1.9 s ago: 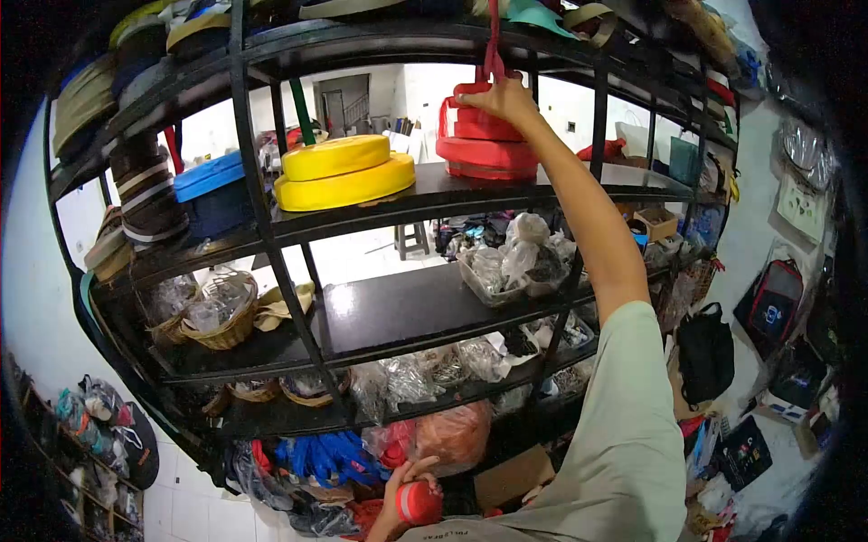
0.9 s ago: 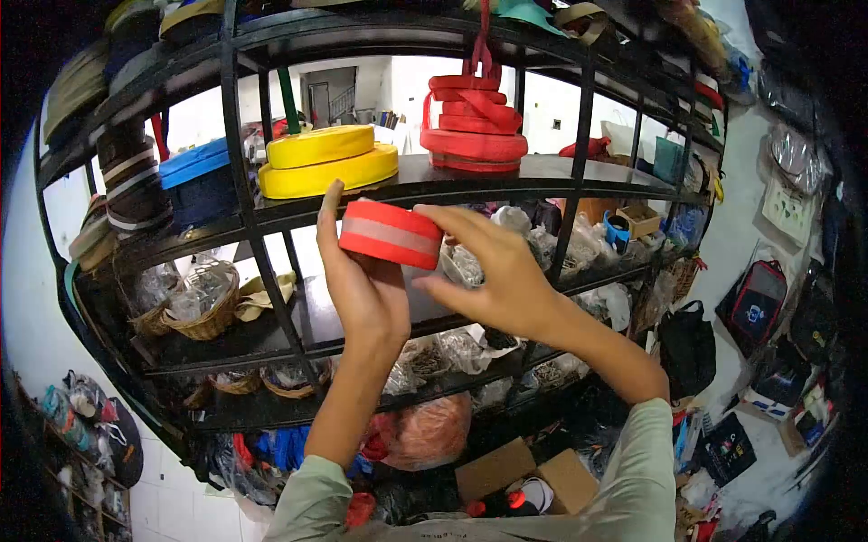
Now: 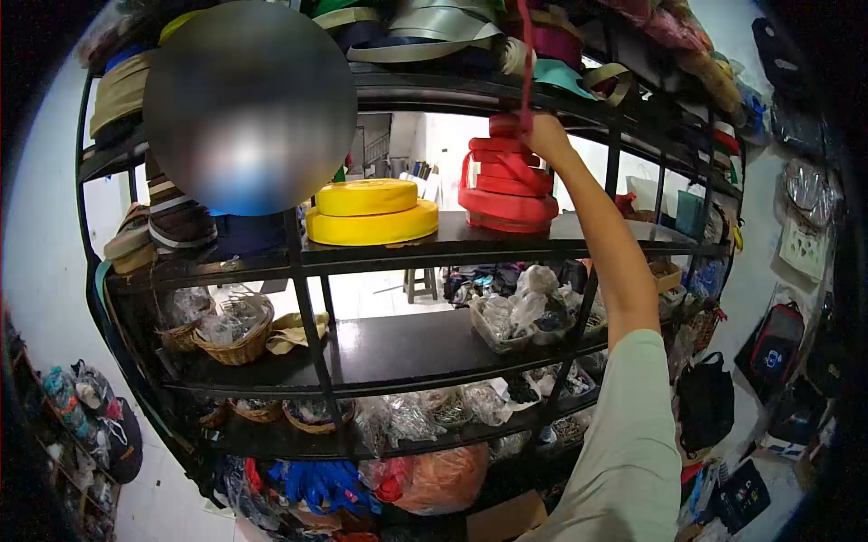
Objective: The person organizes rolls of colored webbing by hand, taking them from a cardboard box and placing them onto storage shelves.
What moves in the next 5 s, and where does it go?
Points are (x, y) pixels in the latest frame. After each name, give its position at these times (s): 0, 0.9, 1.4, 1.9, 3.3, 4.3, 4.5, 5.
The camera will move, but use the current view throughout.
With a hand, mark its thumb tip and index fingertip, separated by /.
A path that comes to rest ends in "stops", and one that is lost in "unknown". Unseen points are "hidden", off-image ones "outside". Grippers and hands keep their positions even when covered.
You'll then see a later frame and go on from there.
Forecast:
left hand: outside/(365, 534) outside outside outside outside/(511, 540) outside outside outside
right hand: (520, 133)/(514, 110) (585, 377)/(601, 350) unknown

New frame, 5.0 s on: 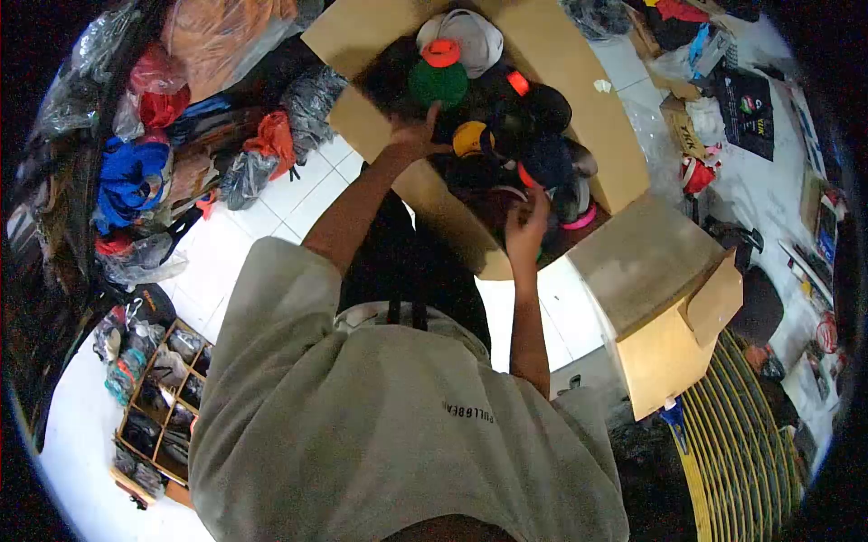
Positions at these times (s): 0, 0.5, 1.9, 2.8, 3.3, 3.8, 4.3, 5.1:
small yellow webbing roll: (471, 138) (471, 138) (471, 138) (471, 138) (471, 138) (471, 138) (515, 187) (486, 171)
left hand: (446, 152)/(439, 102) (450, 114)/(416, 84) (326, 272)/(322, 261) (363, 403)/(356, 391) (418, 420)/(413, 407) (397, 204)/(395, 190) (523, 172)/(524, 131) (500, 98)/(526, 76)
right hand: (514, 206)/(535, 185) (485, 197)/(500, 184) (489, 296)/(500, 281) (538, 372)/(544, 361) (533, 413)/(535, 405) (504, 205)/(512, 188) (511, 226)/(521, 208) (544, 194)/(551, 188)

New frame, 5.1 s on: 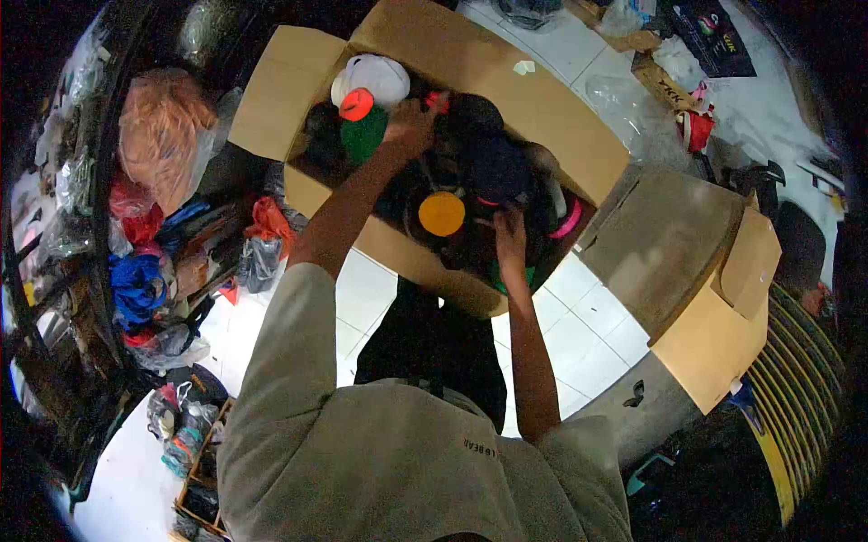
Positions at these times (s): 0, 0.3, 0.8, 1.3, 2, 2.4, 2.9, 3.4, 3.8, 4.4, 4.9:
large olive green webbing roll: hidden hidden hidden hidden (434, 160) (413, 155) (585, 511) hidden hidden outside hidden
left hand: (425, 127)/(441, 94) (436, 132)/(450, 98) (429, 135)/(434, 97) (427, 130)/(430, 87) (404, 149)/(426, 97) (346, 202)/(333, 104) (295, 340)/(261, 217) unknown
right hand: (502, 211)/(514, 201) (504, 242)/(510, 231) (542, 273)/(544, 264) (526, 249)/(531, 238) (517, 247)/(524, 232) (440, 223)/(504, 132) (610, 513)/(688, 524) unknown

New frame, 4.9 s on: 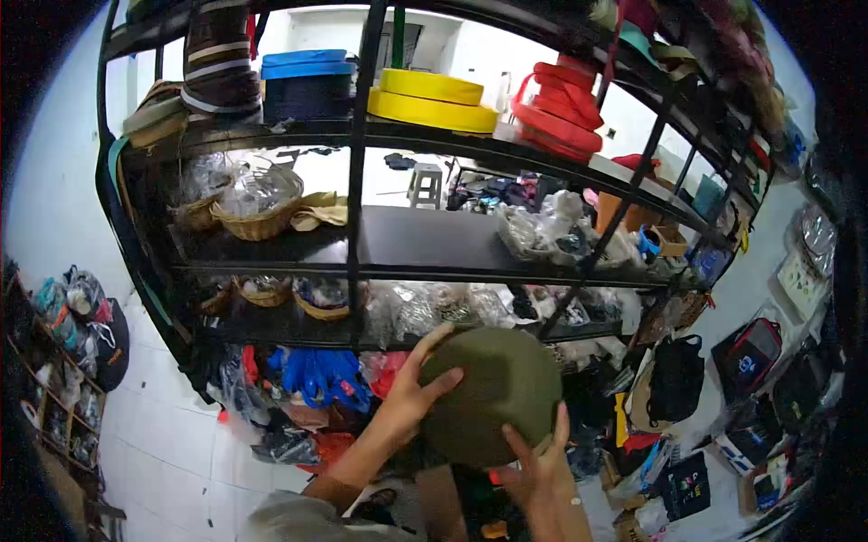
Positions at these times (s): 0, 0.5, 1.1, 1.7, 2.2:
large olive green webbing roll: (490, 396) (509, 75) (417, 64) hidden hidden
left hand: (463, 374)/(452, 329) (377, 294)/(401, 260) (328, 381)/(339, 373) (374, 419)/(383, 411) (332, 481)/(330, 483)
right hand: (490, 464)/(509, 427) (528, 113)/(541, 76) (417, 69)/(429, 63) (430, 190)/(453, 150) outside

